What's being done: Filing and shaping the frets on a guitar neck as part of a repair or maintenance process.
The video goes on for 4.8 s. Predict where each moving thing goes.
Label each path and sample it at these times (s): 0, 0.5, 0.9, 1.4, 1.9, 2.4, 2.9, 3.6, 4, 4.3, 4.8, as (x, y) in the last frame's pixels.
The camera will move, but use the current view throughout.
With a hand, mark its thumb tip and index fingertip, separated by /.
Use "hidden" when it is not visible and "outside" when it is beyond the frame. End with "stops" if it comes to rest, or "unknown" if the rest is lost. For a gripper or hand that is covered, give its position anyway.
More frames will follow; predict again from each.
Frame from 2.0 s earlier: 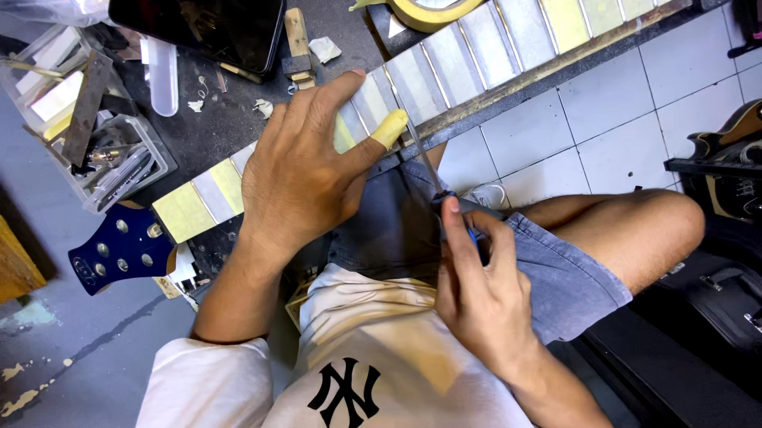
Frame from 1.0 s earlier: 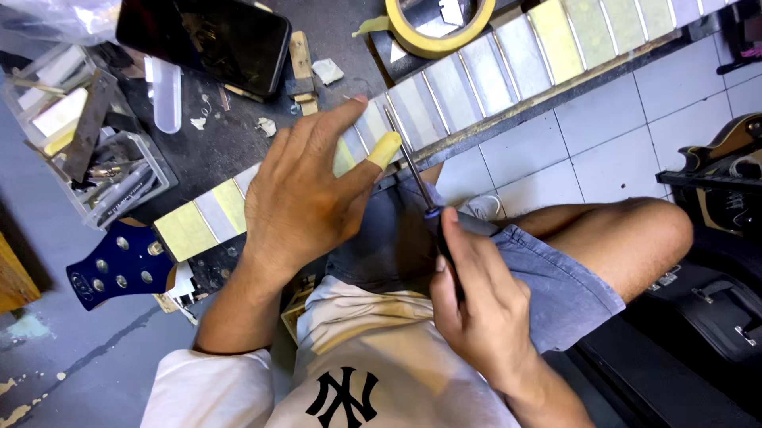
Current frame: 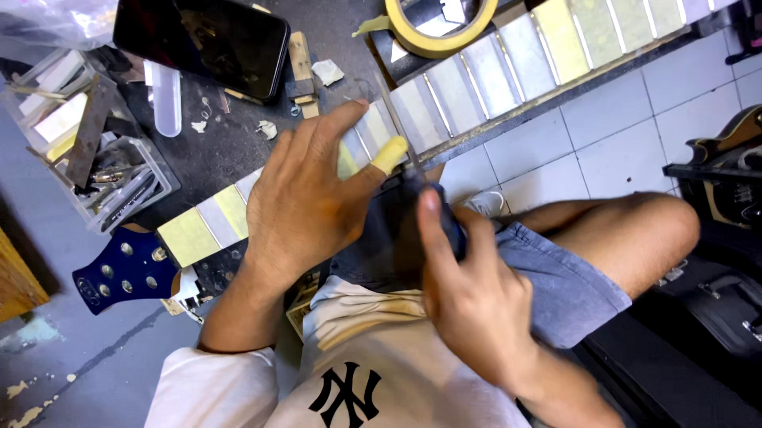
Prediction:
fret file with black and blue handle: (421, 181) (441, 221) (421, 192) (417, 170) (405, 177) (445, 156) (490, 209) (427, 182) (427, 182) (500, 189) (479, 195)
left hand: (366, 170)/(377, 171) (370, 168)/(393, 153) (373, 159)/(354, 177) (377, 170)/(360, 113) (363, 159)/(358, 183) (381, 161)/(359, 172) (403, 183)/(386, 147) (374, 174)/(382, 174) (368, 168)/(375, 174) (380, 170)/(376, 107) (390, 164)/(410, 156)
right hand: (441, 257)/(429, 196) (466, 290)/(447, 237) (442, 260)/(425, 211) (436, 251)/(419, 189) (433, 254)/(411, 200) (461, 230)/(460, 169) (498, 269)/(516, 223) (450, 229)/(443, 186) (447, 234)/(437, 191) (517, 248)/(524, 196) (503, 239)/(500, 193)

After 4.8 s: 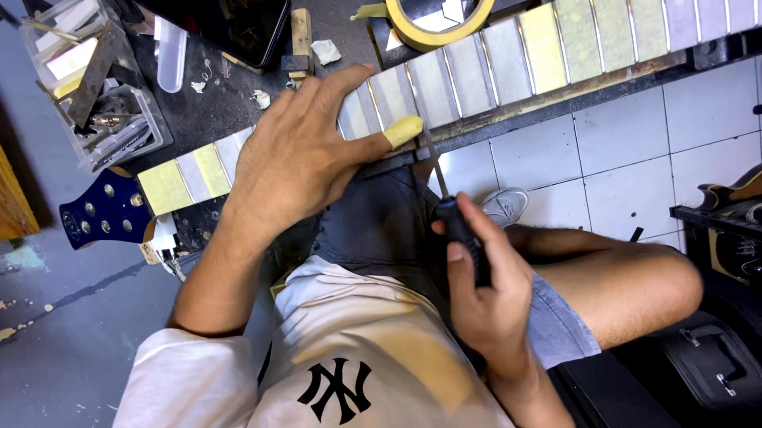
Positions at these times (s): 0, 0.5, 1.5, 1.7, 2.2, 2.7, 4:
fret file with black and blue handle: (444, 196) (440, 186) (442, 201) (426, 136) (431, 168) (436, 183) (421, 160)
left hand: (365, 153)/(385, 148) (351, 143)/(403, 129) (346, 144)/(389, 143) (350, 137)/(392, 135) (351, 148)/(391, 138) (363, 141)/(384, 117) (360, 152)/(372, 145)
right hand: (459, 243)/(465, 198) (449, 235)/(455, 188) (450, 258)/(450, 217) (436, 189)/(443, 137) (440, 220)/(447, 174) (443, 231)/(449, 188) (434, 213)/(445, 160)

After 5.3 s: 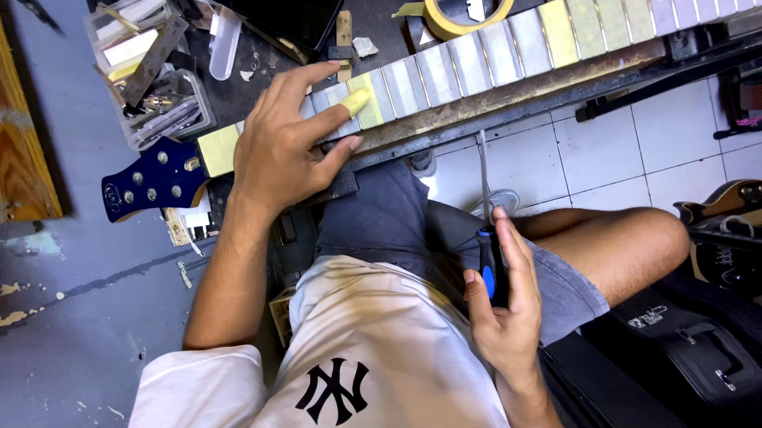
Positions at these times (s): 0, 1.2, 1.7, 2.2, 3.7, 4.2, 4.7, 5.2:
fret file with black and blue handle: (486, 222) (412, 169) (394, 108) (408, 151) (398, 124) (411, 162) (423, 160) (402, 122)
left hand: (358, 137)/(344, 121) (347, 146)/(373, 138) (352, 147)/(382, 118) (341, 153)/(379, 124) (350, 145)/(377, 132) (363, 155)/(367, 137) (368, 147)/(366, 145) (368, 147)/(363, 146)
right hand: (474, 270)/(502, 221) (422, 221)/(428, 172) (409, 168)/(411, 114) (418, 208)/(425, 158) (413, 187)/(412, 131) (424, 217)/(426, 172) (435, 204)/(443, 163) (417, 177)/(415, 129)

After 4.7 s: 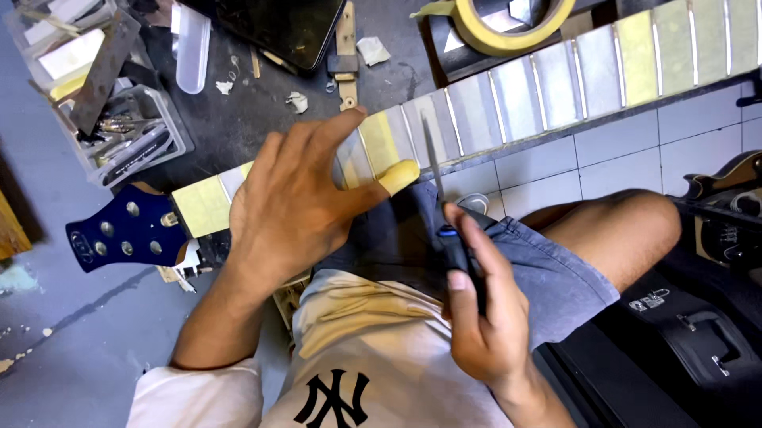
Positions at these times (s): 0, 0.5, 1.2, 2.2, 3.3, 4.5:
fret file with black and blue handle: (445, 216) (422, 180) (419, 174) (429, 208) (435, 206) (433, 237)
left hand: (377, 197)/(376, 196) (378, 196)/(372, 194) (349, 193)/(385, 176) (364, 192)/(383, 179) (341, 195)/(384, 168) (334, 191)/(391, 160)
right hand: (460, 273)/(470, 221) (440, 247)/(439, 192) (435, 247)/(427, 188) (443, 286)/(438, 227) (448, 263)/(462, 203) (439, 283)/(439, 245)

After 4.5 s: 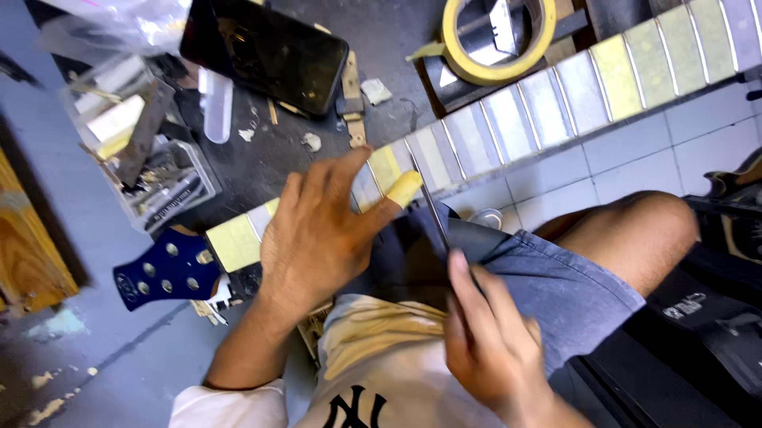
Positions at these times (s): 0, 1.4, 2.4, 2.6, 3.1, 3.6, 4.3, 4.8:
fret file with black and blue handle: (450, 252) (459, 282) (429, 200) (444, 242) (425, 196) (428, 197) (547, 257) (551, 284)
left hand: (354, 216)/(404, 184) (372, 211)/(403, 195) (360, 214)/(395, 188) (370, 211)/(398, 187) (384, 204)/(389, 182) (373, 206)/(388, 196) stops
right hand: (460, 296)/(457, 259) (474, 329)/(481, 282) (439, 254)/(447, 200) (459, 294)/(462, 243) (441, 260)/(448, 204) (447, 247)/(449, 191) (546, 294)/(571, 265) (560, 323)/(567, 280)

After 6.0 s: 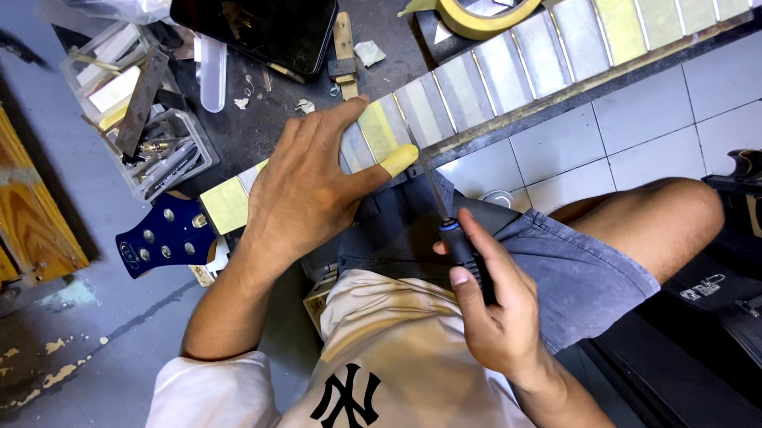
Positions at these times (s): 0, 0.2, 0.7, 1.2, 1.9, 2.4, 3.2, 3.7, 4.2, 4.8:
fret file with black and blue handle: (446, 219) (448, 231) (450, 235) (437, 195) (438, 210) (424, 167) (439, 200) (425, 179) (437, 197) (446, 217)
left hand: (374, 171)/(388, 166) (381, 170)/(382, 157) (390, 168)/(363, 111) (393, 168)/(366, 116) (389, 173)/(374, 152) (383, 174)/(379, 161) (377, 167)/(376, 160) (379, 165)/(371, 140) (384, 169)/(372, 140) (385, 167)/(380, 152)
right hand: (458, 267)/(467, 216) (461, 275)/(466, 231) (461, 270)/(461, 231) (453, 248)/(462, 201) (454, 258)/(456, 212) (446, 231)/(450, 180) (455, 253)/(458, 206) (442, 243)/(443, 191) (452, 252)/(457, 202) (458, 267)/(467, 219)

